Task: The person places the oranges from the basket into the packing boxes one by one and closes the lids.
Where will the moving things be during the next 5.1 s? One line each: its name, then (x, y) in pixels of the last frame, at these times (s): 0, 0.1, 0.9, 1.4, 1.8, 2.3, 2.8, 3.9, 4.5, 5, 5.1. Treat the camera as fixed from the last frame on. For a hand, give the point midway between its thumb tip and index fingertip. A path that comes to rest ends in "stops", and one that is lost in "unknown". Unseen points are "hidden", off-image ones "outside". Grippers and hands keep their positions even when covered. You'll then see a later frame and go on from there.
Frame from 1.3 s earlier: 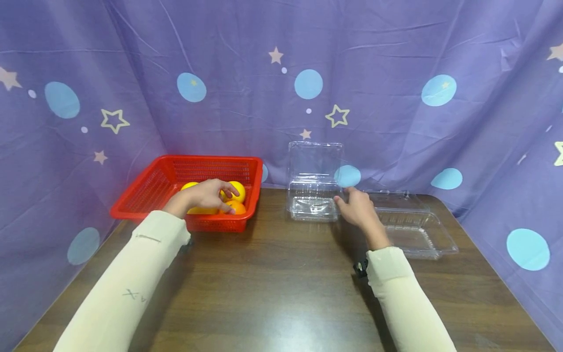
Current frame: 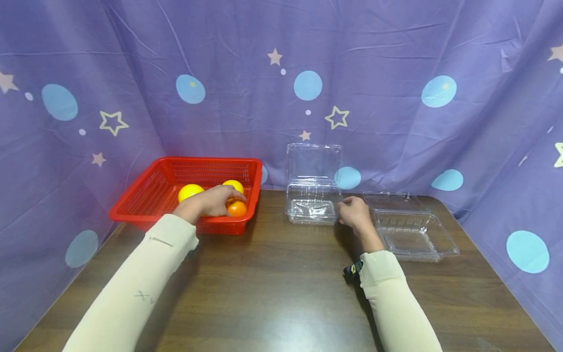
dark orange fruit: (237, 208) (237, 208) (238, 201) (237, 188) (241, 179) (264, 172) (287, 180) (305, 197) (305, 201) stops
left hand: (233, 208) (233, 208) (235, 201) (235, 189) (240, 179) (263, 173) (285, 181) (303, 198) (303, 202) stops

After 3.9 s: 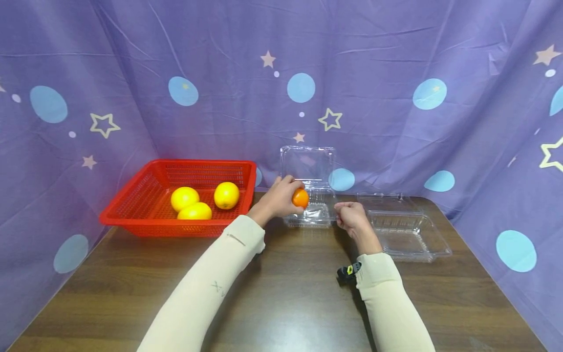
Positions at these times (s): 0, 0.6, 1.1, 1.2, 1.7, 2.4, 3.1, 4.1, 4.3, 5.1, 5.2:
yellow orange fruit: (226, 196) (226, 196) (226, 196) (226, 196) (226, 196) (226, 196) (230, 196) (230, 200) (231, 198) (233, 179) (237, 176)
left hand: (297, 199) (298, 204) (300, 204) (299, 204) (284, 190) (244, 174) (231, 191) (228, 197) (229, 195) (235, 184) (238, 180)

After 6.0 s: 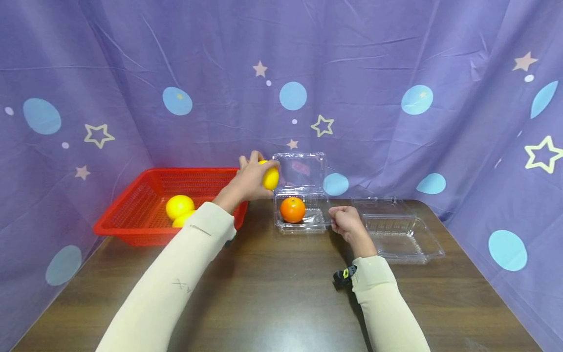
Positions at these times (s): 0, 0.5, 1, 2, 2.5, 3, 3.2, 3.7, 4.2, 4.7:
yellow orange fruit: (268, 176) (297, 187) (315, 200) (317, 210) stops
left hand: (270, 180) (299, 192) (315, 204) (316, 209) (313, 203) (280, 177) (271, 177) (272, 175) (272, 167) (273, 177)

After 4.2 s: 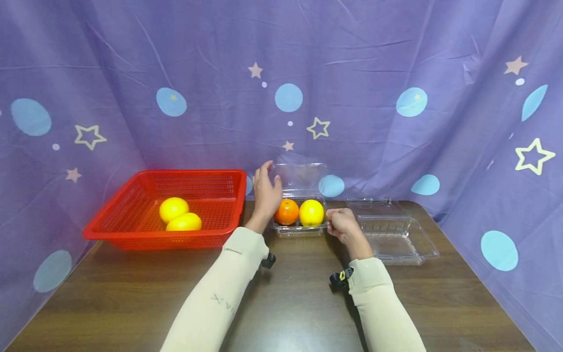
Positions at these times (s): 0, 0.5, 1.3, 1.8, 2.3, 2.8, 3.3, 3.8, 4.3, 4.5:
left hand: (268, 169) (269, 179) (268, 194) (266, 207) (266, 218) (267, 224) (266, 228) (265, 226) stops
right hand: (320, 215) (321, 215) (328, 200) (325, 209) (323, 219) (322, 223) (323, 227) (324, 225) stops

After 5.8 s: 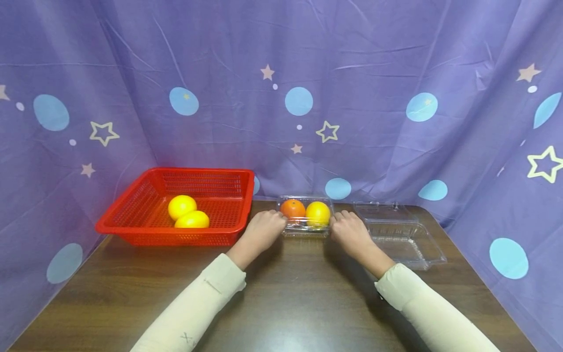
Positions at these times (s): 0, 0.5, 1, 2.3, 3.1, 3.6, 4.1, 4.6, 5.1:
yellow orange fruit: (318, 215) (318, 215) (318, 215) (315, 207) stops
left hand: (273, 223) (277, 223) (285, 222) (283, 216) (283, 211) stops
right hand: (331, 227) (330, 227) (327, 228) (311, 212) (310, 208) (321, 202) (345, 199) (379, 203) (401, 209)

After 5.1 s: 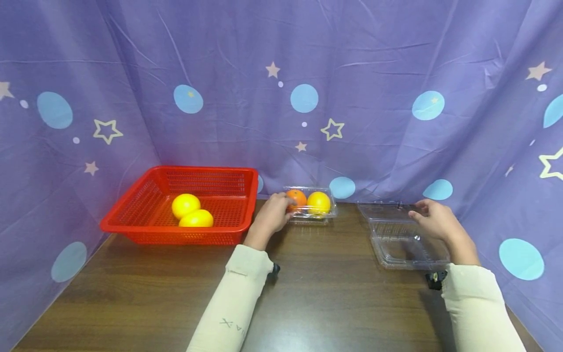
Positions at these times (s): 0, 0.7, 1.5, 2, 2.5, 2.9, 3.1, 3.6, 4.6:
large clear clamshell box: (403, 236) (403, 236) (402, 235) (402, 235) (402, 232) (401, 231) (401, 231) (400, 229) (399, 225)

